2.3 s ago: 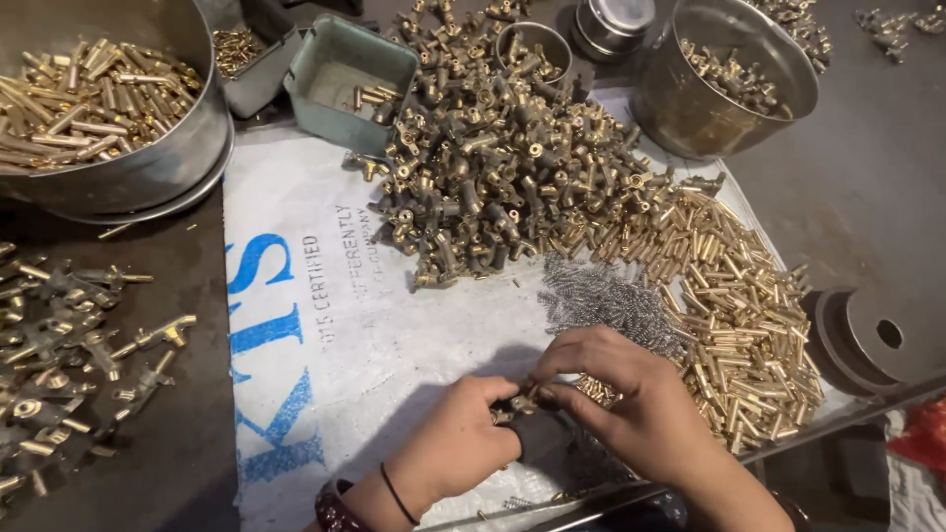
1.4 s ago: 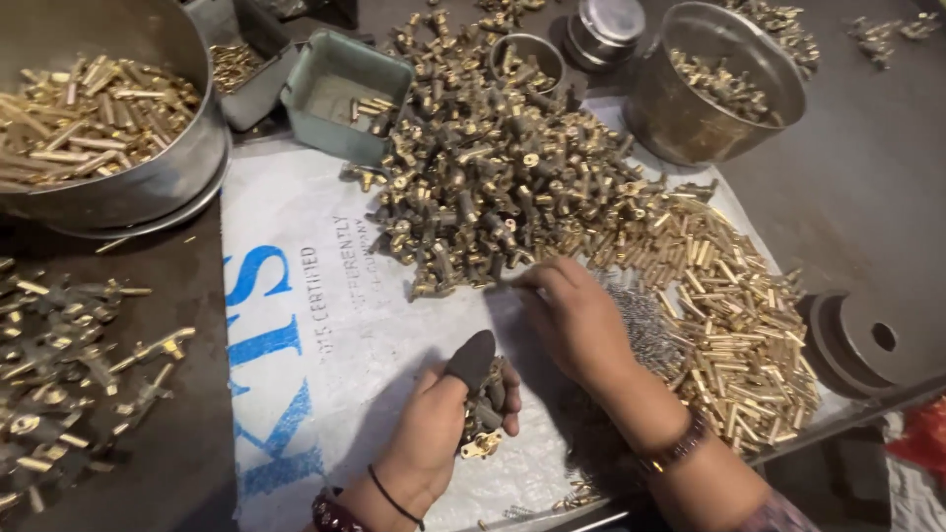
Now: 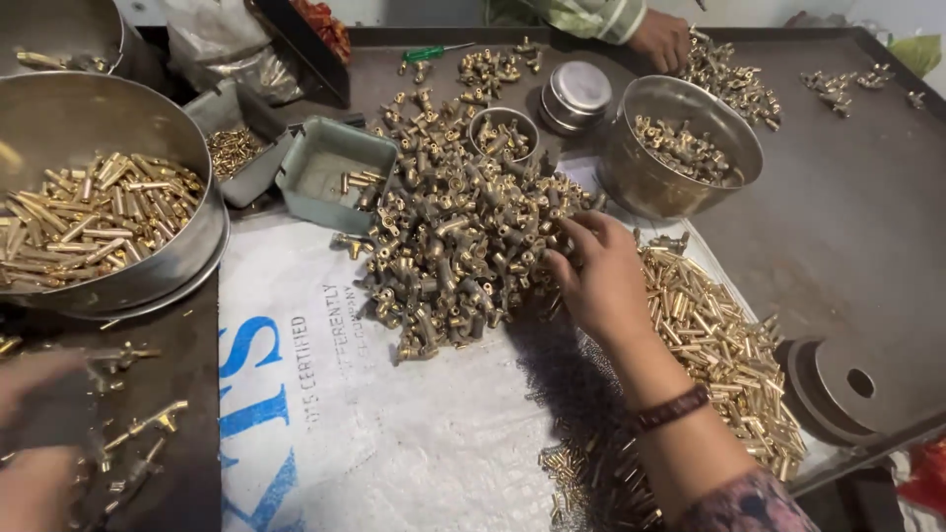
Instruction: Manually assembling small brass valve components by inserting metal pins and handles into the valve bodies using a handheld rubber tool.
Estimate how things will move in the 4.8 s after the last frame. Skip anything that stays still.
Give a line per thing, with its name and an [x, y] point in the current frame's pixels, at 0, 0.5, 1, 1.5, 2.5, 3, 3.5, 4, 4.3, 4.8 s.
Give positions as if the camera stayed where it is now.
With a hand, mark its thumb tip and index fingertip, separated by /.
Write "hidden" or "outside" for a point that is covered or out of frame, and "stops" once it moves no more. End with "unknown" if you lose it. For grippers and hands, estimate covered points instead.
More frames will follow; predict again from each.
dark rubber tool: hidden [474, 486] [496, 517] [481, 447] [484, 466] [512, 476] [520, 489] [526, 502] [510, 482] [501, 480]
handful of brass valve bodies: hidden hidden hidden [460, 425] [462, 453] [495, 451] [507, 468] [513, 479] [498, 462] [487, 463]
left hand: [66, 467]/[105, 405] [488, 478]/[509, 485] [502, 520]/[528, 520] [477, 454]/[485, 415] [484, 482]/[499, 463] [507, 484]/[523, 456] [528, 485]/[537, 468] [516, 510]/[516, 475] [514, 484]/[525, 455] [501, 481]/[524, 459]
right hand: [548, 254]/[566, 219] [574, 320]/[581, 295] [604, 334]/[605, 315] [504, 373]/[494, 349] [533, 449]/[522, 427] [545, 481]/[543, 437] [561, 497]/[553, 464] [554, 479]/[545, 457] [614, 386]/[599, 361] [651, 382]/[657, 361]

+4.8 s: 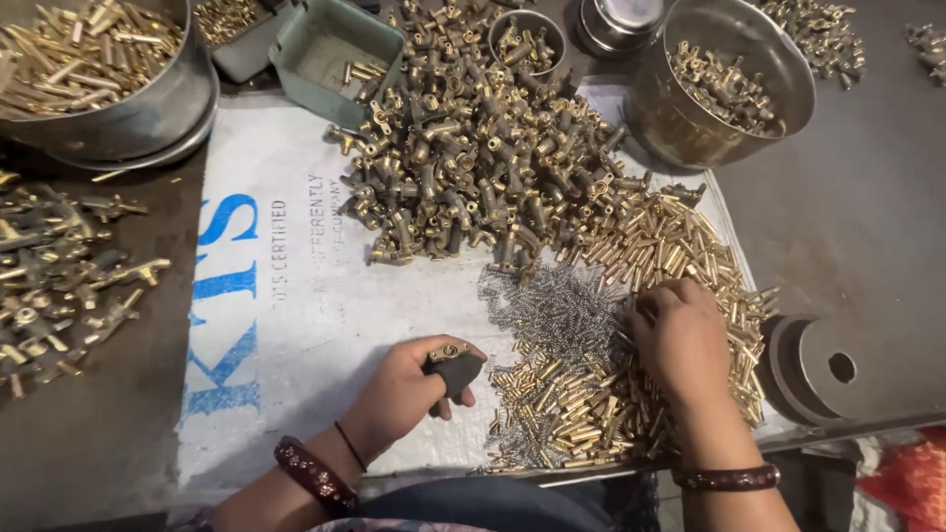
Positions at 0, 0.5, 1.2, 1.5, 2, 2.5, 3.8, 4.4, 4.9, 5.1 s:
dark rubber tool: [457, 372] [464, 380] [469, 396] [459, 375] [435, 341] [427, 329] [464, 382] [464, 376] [455, 387] [460, 375]
handful of brass valve bodies: [446, 355] [454, 359] [465, 367] [458, 369] [444, 371] [430, 374] [455, 356] [451, 350] [443, 360] [451, 353]
left hand: [456, 372]/[483, 359] [457, 385]/[485, 370] [472, 395]/[485, 384] [463, 373]/[473, 388] [444, 328]/[458, 375] [433, 319]/[449, 346] [470, 378]/[480, 346] [470, 371]/[475, 347] [467, 382]/[472, 338] [457, 381]/[476, 348]
right hand: [627, 315]/[639, 297] [629, 306]/[639, 296] [489, 358]/[489, 345] [471, 396]/[471, 369] [519, 348]/[521, 341] [456, 370]/[458, 355] [511, 342]/[505, 308] [500, 334]/[497, 311] [468, 368]/[472, 357] [570, 273]/[568, 268]

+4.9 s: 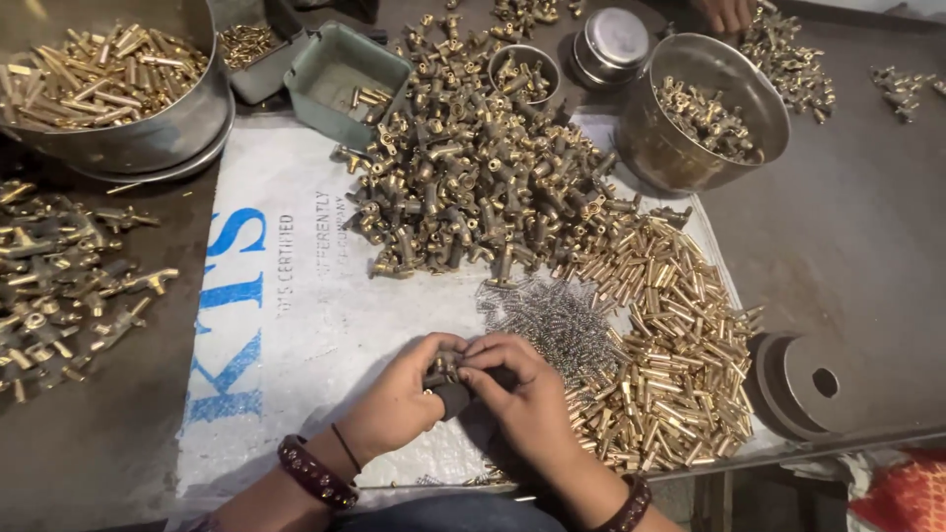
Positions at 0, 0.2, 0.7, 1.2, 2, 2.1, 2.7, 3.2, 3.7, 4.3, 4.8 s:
dark rubber tool: [454, 398] [458, 387] [458, 390] [457, 397] [439, 362] [443, 362] [426, 346] [445, 361] [418, 339] [462, 388] [463, 403]
handful of brass valve bodies: [442, 371] [450, 365] [452, 370] [454, 375] [434, 394] [436, 395] [427, 392] [431, 400] [423, 384] [446, 366] [448, 383]
T-shaped brass valve body: [503, 266] [503, 266] [503, 266] [503, 266] [503, 266] [503, 266] [503, 266] [503, 266] [451, 357] hidden hidden
left hand: [465, 393]/[471, 351] [456, 392]/[474, 361] [459, 390]/[488, 373] [447, 400]/[476, 380] [451, 359]/[464, 383] [452, 356]/[467, 383] [432, 334]/[451, 367] [445, 353]/[463, 379] [432, 335]/[464, 349] [464, 385]/[477, 372] [457, 400]/[477, 379]
right hand: [467, 378]/[471, 368] [566, 288]/[563, 284] [616, 267]/[641, 263] [488, 358]/[481, 346] [519, 361]/[519, 347] [496, 381]/[503, 364] [457, 386]/[461, 368] [493, 331]/[496, 323] [493, 322]/[484, 291] [467, 293]/[462, 278] [484, 385]/[477, 366]

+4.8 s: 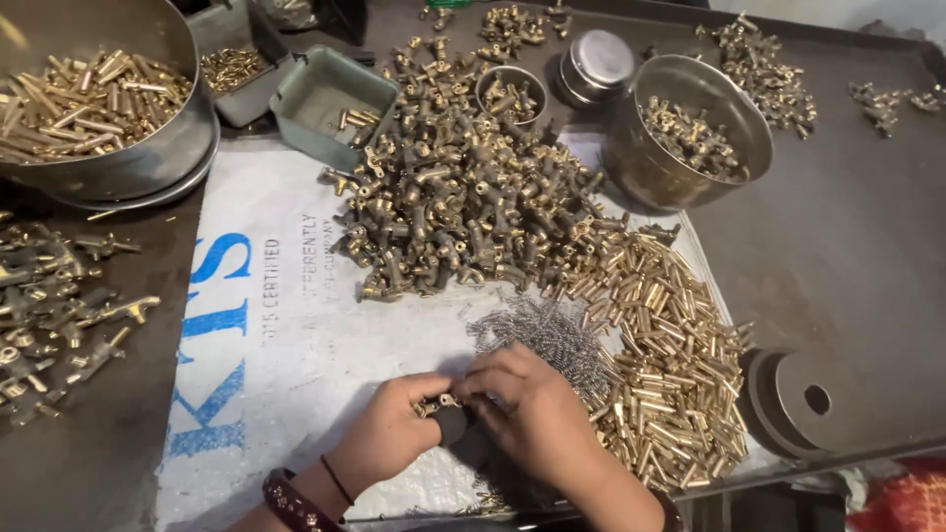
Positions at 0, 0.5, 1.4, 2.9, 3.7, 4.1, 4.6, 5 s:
dark rubber tool: [452, 424] [443, 400] [451, 398] [424, 375] [427, 364] [419, 361] [405, 353] [419, 362]
handful of brass valve bodies: [438, 403] [435, 381] [439, 380] [421, 412] [425, 408] [419, 407] [408, 408] [414, 414]
left hand: [447, 421]/[467, 399] [452, 396]/[470, 387] [444, 406]/[475, 388] [438, 369]/[449, 402] [436, 362]/[453, 394] [427, 366]/[444, 389] [414, 342]/[438, 391] [427, 354]/[443, 379]
right hand: [473, 406]/[466, 387] [611, 283]/[602, 267] [521, 345]/[514, 328] [515, 373]/[511, 357] [512, 370]/[508, 343] [521, 403]/[518, 386] [498, 409]/[504, 387] [438, 404]/[440, 387]

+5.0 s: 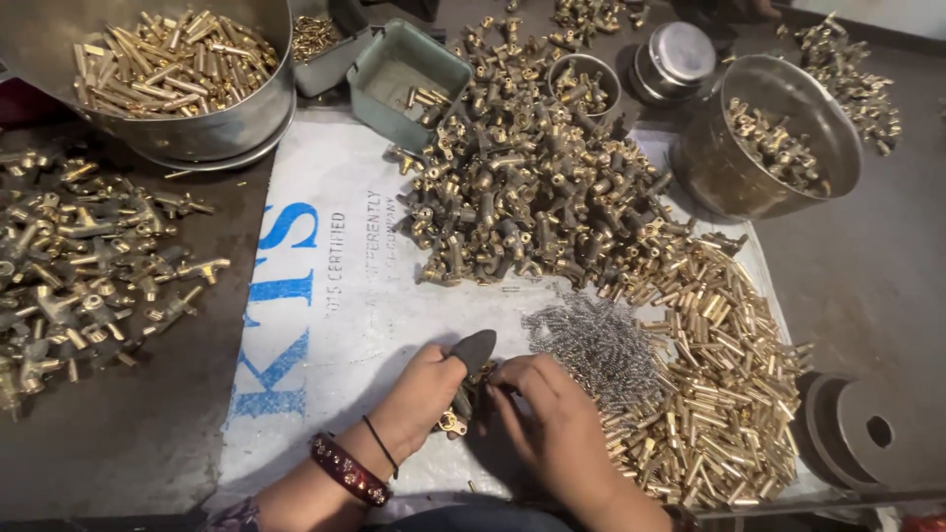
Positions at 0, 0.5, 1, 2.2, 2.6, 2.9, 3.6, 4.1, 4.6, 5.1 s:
dark rubber tool: [471, 352] [469, 370] hidden [502, 399] [508, 385] [502, 386] [510, 413] [497, 374] [491, 349] [478, 340]
handful of brass valve bodies: hidden hidden hidden [492, 373] [500, 363] [491, 364] [511, 387] [490, 406] [489, 379] [480, 377]
left hand: [480, 344]/[493, 371] [466, 370]/[482, 390] [269, 248]/[249, 195] [495, 398]/[516, 369] [518, 382]/[536, 364] [504, 384]/[524, 373] [518, 414]/[516, 410] [505, 366]/[516, 396] [498, 358]/[511, 387] [483, 331]/[492, 374]
right hand: [496, 396]/[499, 380] [493, 418]/[500, 404] [497, 410]/[502, 400] [522, 379]/[524, 368] [664, 330]/[650, 312] [662, 313]/[664, 306] [538, 379]/[531, 362] [589, 396]/[588, 382] [555, 427]/[555, 401] [510, 386]/[515, 370]

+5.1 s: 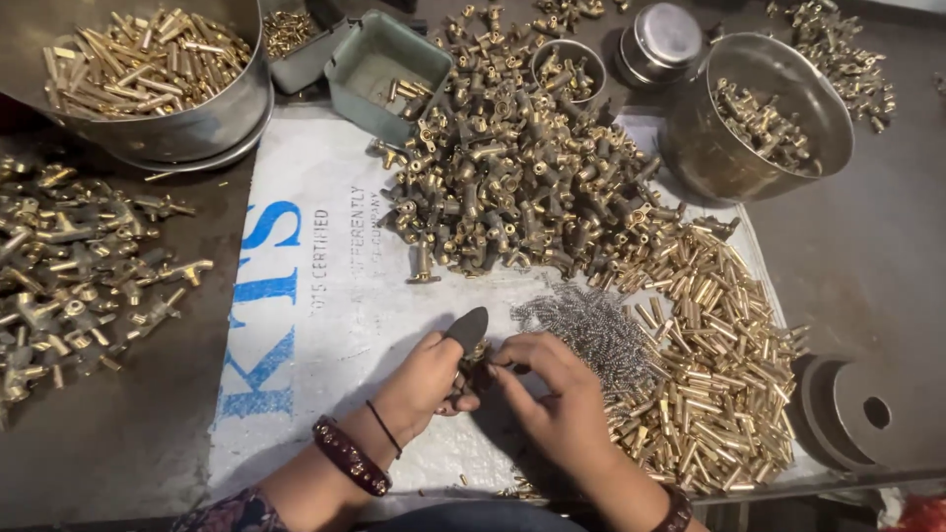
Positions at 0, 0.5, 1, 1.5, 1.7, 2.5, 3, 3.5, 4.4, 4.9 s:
dark rubber tool: [467, 330] [471, 334] [468, 328] [477, 332] [474, 340] [491, 395] [486, 387] [485, 393] [488, 376] [497, 398]
handful of brass valve bodies: [470, 366] [473, 370] [472, 366] [476, 371] [472, 376] [470, 367] [486, 364] [472, 371] [479, 355] [493, 371]
T-shaped brass valve body: [423, 265] [423, 265] [423, 265] [423, 265] [423, 265] [500, 364] hidden hidden hidden hidden
left hand: [472, 321]/[482, 364] [471, 339]/[484, 366] [465, 336]/[481, 358] [471, 341]/[487, 357] [473, 337]/[491, 367] [500, 381]/[507, 323] [493, 384]/[510, 352] [498, 387]/[501, 357] [475, 379]/[512, 366] [503, 400]/[508, 391]
right hand: [498, 375]/[503, 359] [496, 379]/[495, 364] [497, 366]/[499, 353] [494, 369]/[500, 357] [501, 366]/[507, 354] [527, 330]/[519, 321] [545, 290]/[550, 274] [501, 372]/[507, 357] [638, 296]/[644, 284] [517, 358]/[519, 350]

